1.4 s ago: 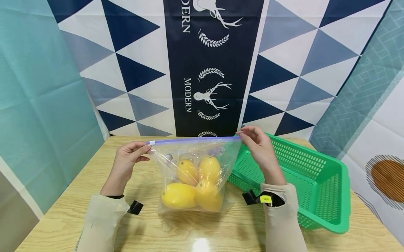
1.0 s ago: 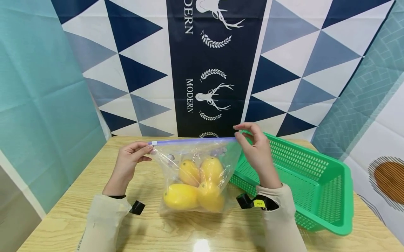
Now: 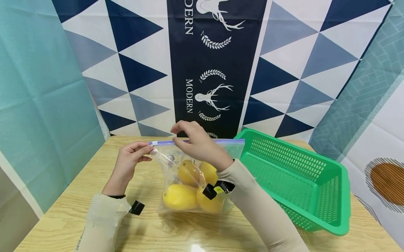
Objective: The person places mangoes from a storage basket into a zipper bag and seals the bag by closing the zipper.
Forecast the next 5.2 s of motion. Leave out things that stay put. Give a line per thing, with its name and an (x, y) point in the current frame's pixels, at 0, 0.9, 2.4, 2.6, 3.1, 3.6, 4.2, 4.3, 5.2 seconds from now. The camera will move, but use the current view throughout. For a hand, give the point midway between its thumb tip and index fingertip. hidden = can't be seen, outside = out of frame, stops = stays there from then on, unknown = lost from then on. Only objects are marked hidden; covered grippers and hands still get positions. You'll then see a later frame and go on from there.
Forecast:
clear zipper bag of mangoes: (195, 178) (195, 180) (197, 183) (197, 184) (197, 184) stops
left hand: (158, 146) (159, 146) (162, 149) (163, 149) (164, 150) (165, 150) (167, 151) stops
right hand: (179, 136) (162, 144) (167, 148) (168, 148) (170, 148) (173, 149) (172, 150) (172, 150) (183, 151)

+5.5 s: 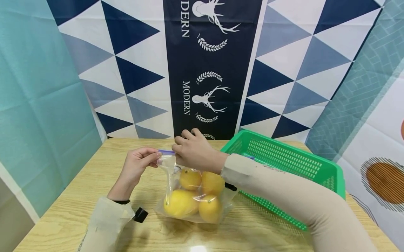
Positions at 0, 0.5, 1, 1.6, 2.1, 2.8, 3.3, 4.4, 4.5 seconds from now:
right hand: (184, 153) (187, 155) (190, 156) (198, 156) (205, 156) (216, 158) (224, 159) (230, 160) (232, 161)

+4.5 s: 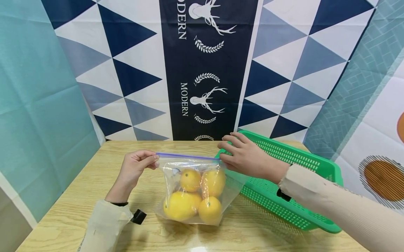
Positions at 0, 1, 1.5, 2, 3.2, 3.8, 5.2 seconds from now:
left hand: (164, 157) (163, 157) (162, 157) (162, 156) (162, 151) (158, 156) (157, 152)
right hand: (230, 161) (246, 162) (254, 161) (254, 161) (252, 158) (252, 162) (233, 148)

